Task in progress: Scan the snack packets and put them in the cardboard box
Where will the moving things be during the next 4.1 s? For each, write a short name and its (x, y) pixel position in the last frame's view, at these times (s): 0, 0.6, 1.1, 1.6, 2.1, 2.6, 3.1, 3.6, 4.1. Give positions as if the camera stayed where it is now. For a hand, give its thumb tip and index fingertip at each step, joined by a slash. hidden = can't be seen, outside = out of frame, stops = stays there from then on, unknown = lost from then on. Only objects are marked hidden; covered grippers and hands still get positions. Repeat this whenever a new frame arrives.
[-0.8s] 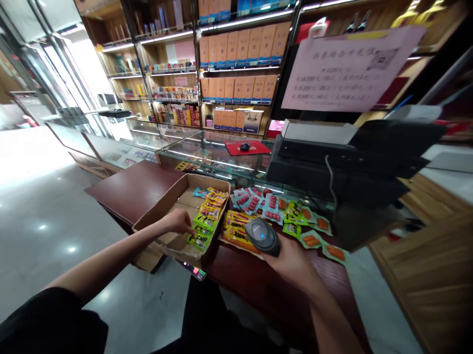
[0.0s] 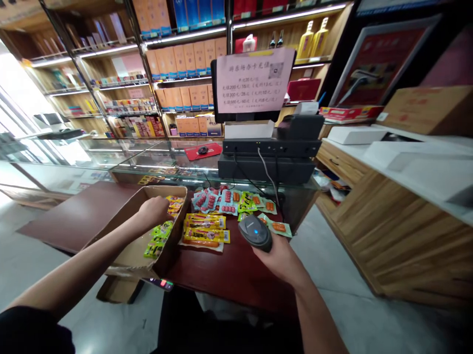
gray handheld barcode scanner: (256, 232) (315, 245) (311, 245) (274, 236) (270, 236) (241, 229) (205, 228) (212, 225) (261, 226)
lime green snack packet: (246, 216) hidden hidden (242, 211) (242, 214) (184, 213) (154, 235) (158, 239) (158, 234)
pale green packet with orange snack: (279, 228) (279, 228) (272, 228) (242, 230) stops
left hand: (173, 218)/(166, 212) (269, 232)/(272, 220) (270, 229)/(273, 227) (243, 213)/(238, 213) (242, 215)/(239, 213) (181, 216)/(179, 214) (150, 238)/(149, 237) (158, 234)/(152, 228) (214, 227)/(215, 218)
right hand: (256, 245)/(252, 231) (310, 257)/(307, 248) (308, 257)/(304, 248) (272, 248)/(267, 238) (269, 248)/(263, 236) (242, 241)/(239, 231) (206, 239)/(205, 229) (213, 236)/(212, 227) (259, 238)/(257, 226)

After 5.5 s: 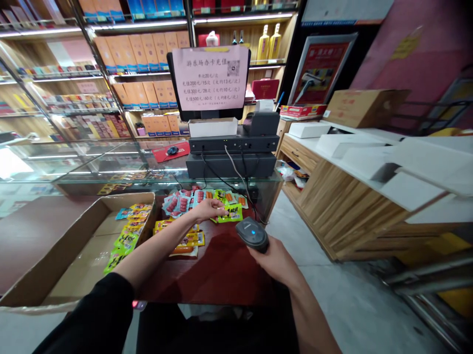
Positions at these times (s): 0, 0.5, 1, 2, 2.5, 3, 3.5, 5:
gray handheld barcode scanner: (253, 234) (248, 234) (211, 231) (199, 231) (246, 234) (263, 240) (255, 236) (194, 237)
lime green snack packet: (230, 213) (225, 213) (133, 221) (120, 251) (120, 251) (120, 251) (120, 251) hidden
lime green snack packet: hidden hidden (217, 198) (217, 198) (217, 198) (221, 198) (225, 202) (117, 227)
left hand: (231, 215)/(224, 211) (224, 214)/(220, 211) (129, 220)/(132, 218) (138, 230)/(137, 226) (210, 211)/(208, 207) (222, 201)/(216, 198) (227, 203)/(221, 200) (119, 225)/(116, 225)
right hand: (250, 246)/(248, 240) (247, 247)/(243, 237) (211, 243)/(209, 233) (202, 243)/(198, 234) (247, 247)/(244, 237) (262, 253)/(259, 241) (255, 249)/(253, 240) (197, 250)/(195, 240)

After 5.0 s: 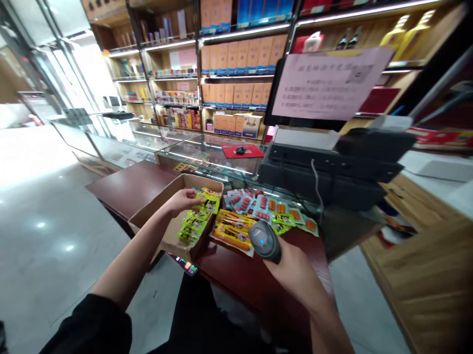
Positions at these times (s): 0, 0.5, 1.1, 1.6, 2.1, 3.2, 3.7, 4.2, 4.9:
gray handheld barcode scanner: (265, 241) (244, 233) (267, 239) (319, 266) (340, 277) (340, 274) (287, 250) (246, 241) (257, 241)
lime green snack packet: (207, 204) (195, 218) (197, 222) (197, 222) (197, 222) (197, 222) hidden hidden hidden
lime green snack packet: (282, 222) (282, 222) (282, 222) (282, 222) (285, 218) (309, 232) (240, 204) (186, 233) (191, 229)
left hand: (207, 202)/(201, 200) (197, 218)/(191, 218) (226, 210)/(220, 207) (278, 220)/(273, 216) (281, 221)/(277, 212) (311, 234)/(296, 225) (241, 206)/(233, 200) (181, 235)/(179, 229) (190, 220)/(185, 219)
right hand: (267, 255)/(265, 244) (246, 244)/(244, 236) (270, 252)/(269, 242) (321, 281)/(322, 273) (342, 292)/(342, 285) (336, 289)/(331, 276) (289, 265)/(285, 253) (248, 251)/(245, 241) (259, 253)/(257, 243)

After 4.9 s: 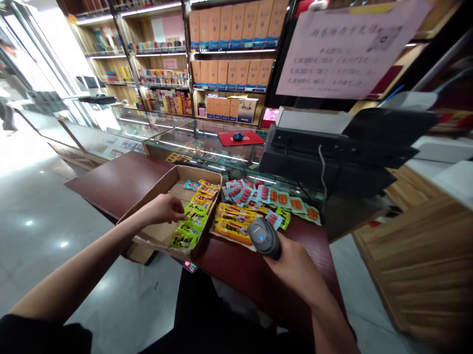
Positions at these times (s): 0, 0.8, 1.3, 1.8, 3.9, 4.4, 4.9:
gray handheld barcode scanner: (264, 238) (333, 265) (336, 269) (341, 262) hidden (355, 188) (382, 202)
lime green snack packet: (283, 218) (283, 218) (288, 225) hidden (188, 229) (206, 227) (226, 225)
pale blue packet of red sausages: (273, 220) (273, 220) (269, 228) stops
left hand: (189, 219)/(183, 218) (288, 221)/(283, 213) (285, 225)/(286, 216) unknown
right hand: (267, 252)/(264, 241) (336, 284)/(335, 271) (339, 287)/(336, 276) (339, 277)/(334, 265) unknown

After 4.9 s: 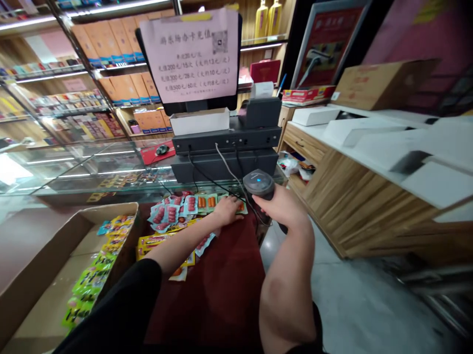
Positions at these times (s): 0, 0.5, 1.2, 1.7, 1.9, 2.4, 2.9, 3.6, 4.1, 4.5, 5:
gray handheld barcode scanner: (259, 184) (238, 186) (191, 202) (173, 211) (173, 210) (168, 215) (151, 232) (192, 195) (223, 184) (227, 182) (196, 202)
lime green snack packet: hidden (203, 206) (162, 203) (155, 201) (156, 201) (141, 205) (77, 300) (85, 289) (85, 289) (85, 289) hidden
lime green snack packet: hidden hidden hidden hidden hidden hidden hidden hidden hidden (196, 213) (160, 212)
pale green packet with orange snack: (241, 206) (219, 217) (206, 224) stops
pale green packet with orange snack: (217, 206) (212, 207) (186, 223) (186, 223) (186, 223) (186, 223) (186, 223) (186, 223) hidden hidden hidden
left hand: (243, 217)/(241, 205) (218, 228)/(221, 226) (155, 204)/(153, 203) (147, 204)/(147, 202) (147, 205)/(148, 202) (129, 209)/(132, 206) (50, 310)/(52, 301) (115, 262)/(115, 256) (193, 230)/(194, 221) (195, 225)/(197, 221) (168, 221)/(166, 208)
right hand: (255, 195)/(258, 195) (235, 199)/(239, 200) (190, 217)/(190, 208) (169, 227)/(168, 215) (170, 226)/(169, 214) (166, 233)/(166, 221) (149, 251)/(152, 237) (186, 213)/(189, 203) (218, 198)/(222, 200) (221, 197)/(224, 193) (196, 216)/(194, 208)

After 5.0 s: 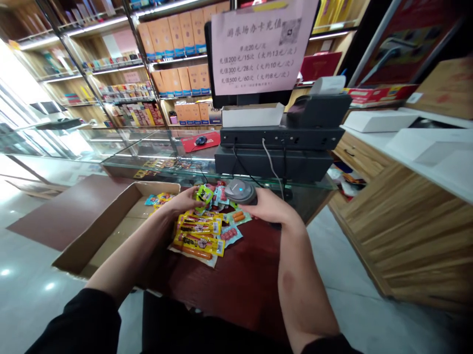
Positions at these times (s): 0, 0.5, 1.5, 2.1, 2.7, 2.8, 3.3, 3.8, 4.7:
gray handheld barcode scanner: (241, 192) (225, 197) (202, 205) (201, 205) (259, 182) (262, 182) (274, 181) (255, 190) (226, 203)
lime green snack packet: (204, 196) (201, 190) (133, 231) (138, 239) (143, 235) (144, 234) (144, 234) hidden hidden
lime green snack packet: (239, 198) (239, 198) (239, 198) (239, 198) (239, 198) (239, 198) (238, 199) (221, 195) (205, 186)
left hand: (211, 205)/(207, 193) (201, 192)/(200, 191) (129, 231)/(129, 229) (132, 243)/(130, 237) (211, 218)/(206, 212) (224, 219)/(220, 212) (239, 226)/(241, 212) (225, 195)/(224, 197) (201, 187)/(197, 186)
right hand: (241, 205)/(238, 198) (224, 209)/(223, 202) (199, 221)/(201, 210) (199, 219)/(202, 210) (254, 195)/(257, 192) (257, 195)/(261, 191) (271, 193)/(274, 189) (252, 204)/(251, 194) (225, 218)/(222, 207)

